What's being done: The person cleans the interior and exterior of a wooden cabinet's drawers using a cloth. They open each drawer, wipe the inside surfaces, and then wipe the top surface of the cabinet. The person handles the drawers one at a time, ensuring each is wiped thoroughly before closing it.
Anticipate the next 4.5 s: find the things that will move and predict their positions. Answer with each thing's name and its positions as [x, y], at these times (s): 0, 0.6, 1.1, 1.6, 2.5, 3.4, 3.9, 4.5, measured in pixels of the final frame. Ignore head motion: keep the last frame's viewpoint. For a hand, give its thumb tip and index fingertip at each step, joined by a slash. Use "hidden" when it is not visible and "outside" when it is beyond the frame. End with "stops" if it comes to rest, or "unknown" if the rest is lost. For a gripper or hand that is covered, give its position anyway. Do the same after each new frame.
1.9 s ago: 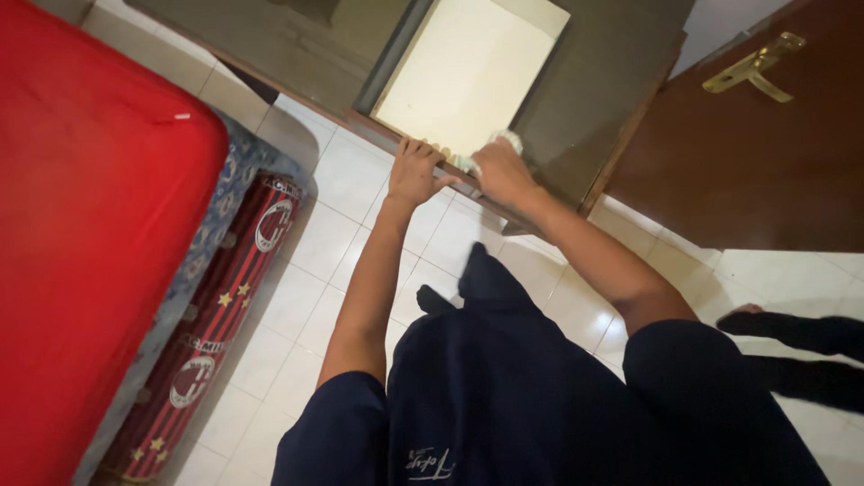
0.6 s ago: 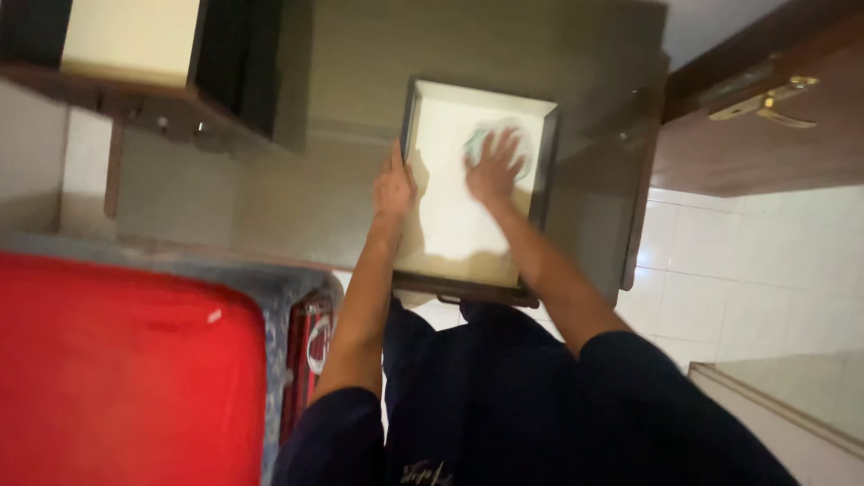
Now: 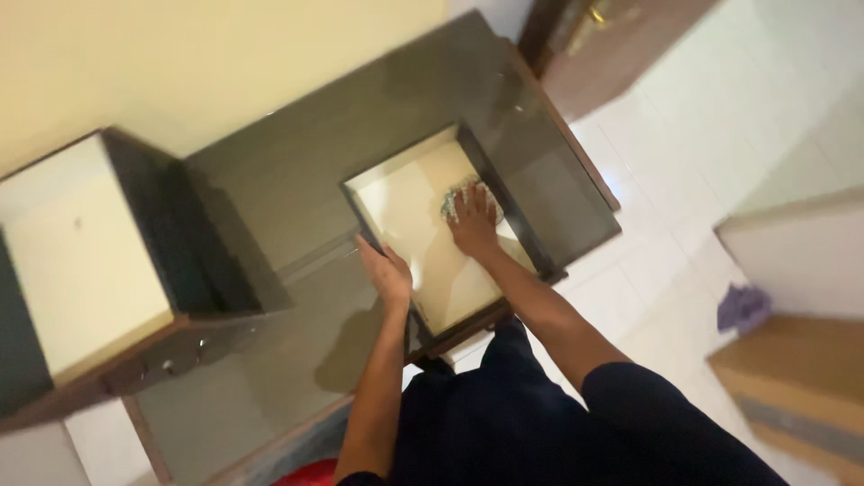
white checked cloth: [471, 204] [452, 207] [423, 239] [445, 237] [567, 246] [485, 240] [576, 165] [528, 150]
wooden drawer with plain cream interior: [443, 232] [428, 209] [430, 214] [438, 213] [445, 209] [413, 179] [416, 172] [429, 182]
left hand: [386, 243]/[357, 235] [388, 222]/[370, 201] [391, 219]/[370, 205] [402, 228]/[366, 205] [413, 260]/[404, 261] [394, 234]/[364, 224] [384, 236]/[373, 222] [385, 239]/[368, 229]
right hand: [448, 218]/[458, 190] [424, 225]/[439, 196] [400, 272]/[398, 237] [444, 242]/[440, 236] [552, 260]/[574, 242] [471, 248]/[501, 229] [564, 174]/[584, 160] [509, 160]/[549, 128]

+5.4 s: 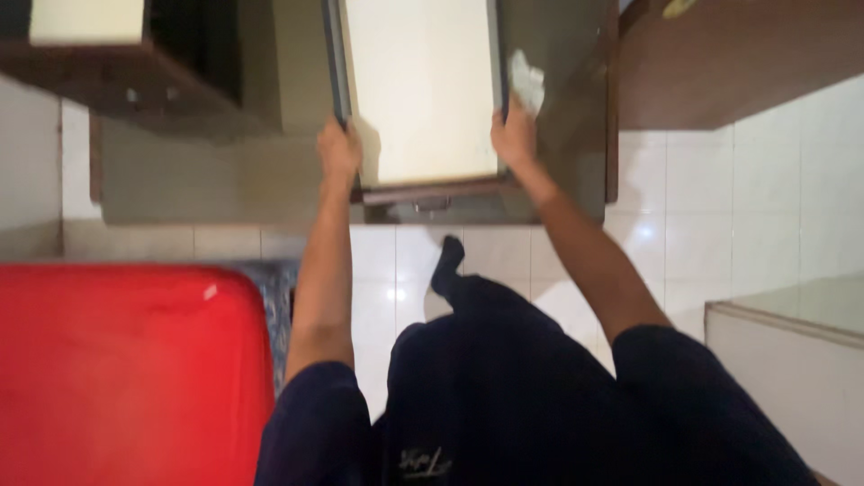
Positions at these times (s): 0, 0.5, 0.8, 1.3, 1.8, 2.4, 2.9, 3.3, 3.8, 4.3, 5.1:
wooden drawer with plain cream interior: [419, 84] [447, 244] [448, 297] [465, 309] [477, 276] [472, 262] [473, 254] [474, 251] [476, 247] [476, 241] [477, 211]
left hand: [350, 123]/[340, 120] [367, 251]/[358, 239] [381, 321]/[371, 301] [409, 344]/[397, 326] [429, 297]/[420, 285] [429, 281]/[421, 270] [430, 277]/[422, 265] [431, 270]/[425, 259] [431, 249]/[427, 247] [436, 280]/[429, 278] [444, 226]/[440, 211]
right hand: [498, 112]/[507, 91] [528, 230]/[533, 220] [520, 310]/[523, 289] [526, 332]/[531, 315] [523, 300]/[528, 287] [516, 282]/[519, 270] [516, 277]/[521, 267] [517, 269]/[522, 259] [515, 267]/[532, 257] [495, 279]/[496, 275] [494, 234]/[505, 212]

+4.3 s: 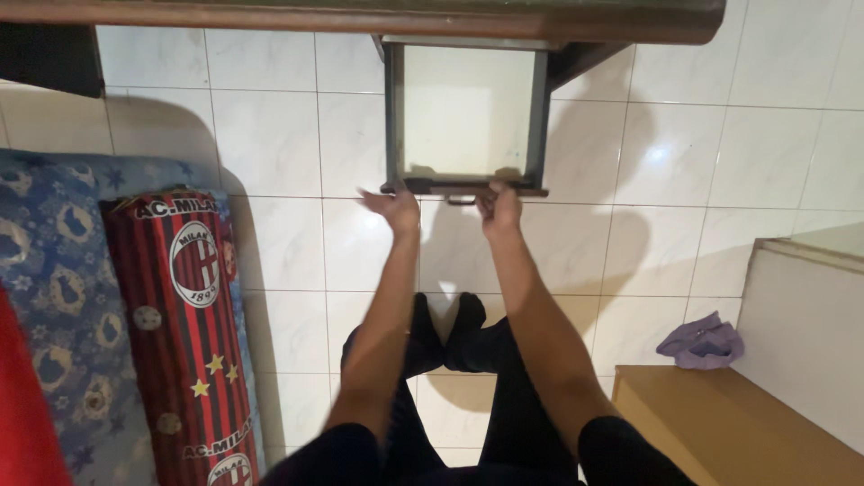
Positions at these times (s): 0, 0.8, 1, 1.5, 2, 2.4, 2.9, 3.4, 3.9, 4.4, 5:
wooden drawer with plain cream interior: [466, 108] [471, 53] [453, 36] [453, 36] [453, 36] hidden hidden hidden hidden hidden hidden
left hand: [396, 177]/[387, 175] [413, 81]/[407, 57] [405, 95]/[392, 59] [337, 138]/[296, 92] outside outside unknown
right hand: [493, 181]/[495, 175] [497, 100]/[519, 64] [482, 111]/[507, 73] [399, 138]/[413, 96] outside outside outside outside outside outside unknown

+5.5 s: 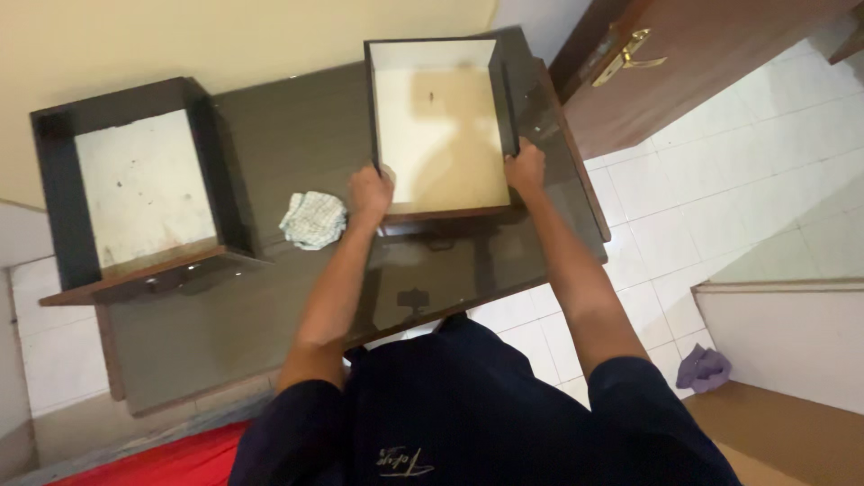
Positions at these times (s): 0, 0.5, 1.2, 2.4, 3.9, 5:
white checked cloth: [313, 220] [313, 220] [313, 220] [379, 272] [330, 231] [330, 231]
wooden drawer with one dark mark on cream interior: [439, 128] [455, 126] [453, 133] [456, 142] [456, 142] [449, 158]
left hand: [382, 171]/[378, 175] [410, 174]/[403, 166] [429, 197]/[401, 188] [320, 280]/[297, 248] [387, 184]/[358, 163] [424, 196]/[414, 187]
right hand: [508, 156]/[513, 141] [520, 147]/[531, 129] [496, 151]/[530, 122] [346, 288]/[355, 267] [461, 176]/[474, 157] [533, 170]/[541, 154]

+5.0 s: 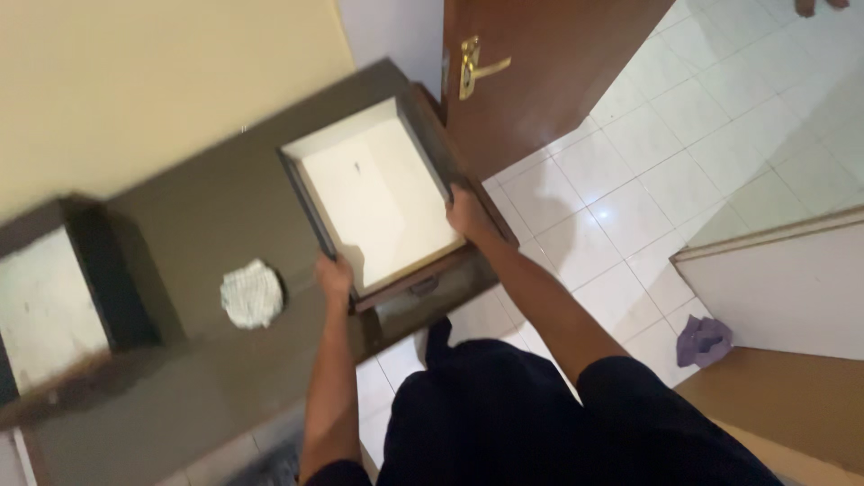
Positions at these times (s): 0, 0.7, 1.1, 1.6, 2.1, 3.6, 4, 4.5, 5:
wooden drawer with one dark mark on cream interior: [375, 200] [415, 355] [438, 431] [457, 396] [458, 387] [444, 373] [449, 389] [442, 357] [440, 350]
left hand: [339, 251]/[329, 243] [381, 442]/[360, 425] outside [427, 453]/[412, 441] [427, 436]/[412, 424] [404, 382]/[388, 375] [451, 420]/[436, 410] [419, 353]/[406, 354] [420, 355]/[414, 347]
right hand: [448, 202]/[453, 185] [497, 364]/[493, 346] [515, 427]/[511, 405] [519, 401]/[519, 387] [515, 391]/[514, 377] [486, 339]/[485, 332] [497, 369]/[510, 352] [467, 346]/[463, 327] [455, 350]/[447, 339]

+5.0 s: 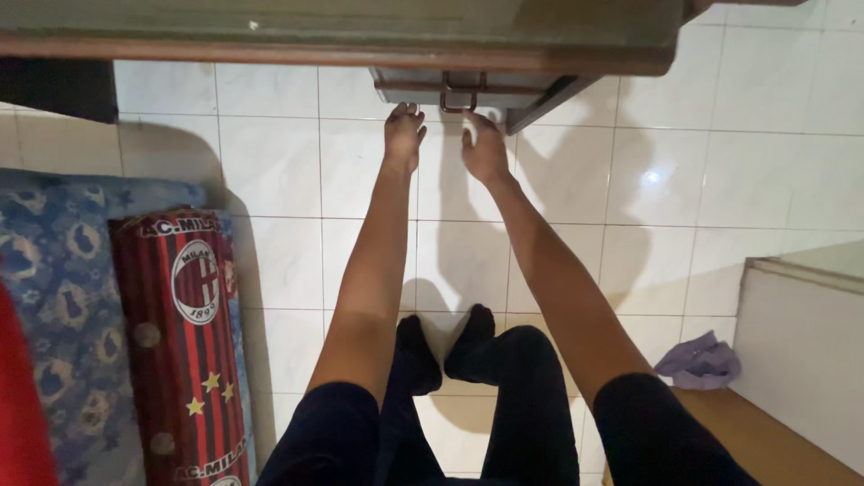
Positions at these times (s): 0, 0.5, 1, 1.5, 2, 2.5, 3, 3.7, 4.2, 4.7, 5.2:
wooden drawer with one dark mark on cream interior: [462, 81] [456, 72] outside outside outside hidden hidden hidden hidden hidden hidden
left hand: [416, 115]/[412, 100] [416, 103]/[413, 82] [403, 147]/[384, 113] [295, 175]/[249, 110] [70, 128]/outside outside outside outside outside outside outside
right hand: [469, 135]/[466, 113] [464, 119]/[460, 91] [446, 170]/[456, 125] [393, 194]/[410, 120] [176, 76]/outside outside outside outside outside outside outside

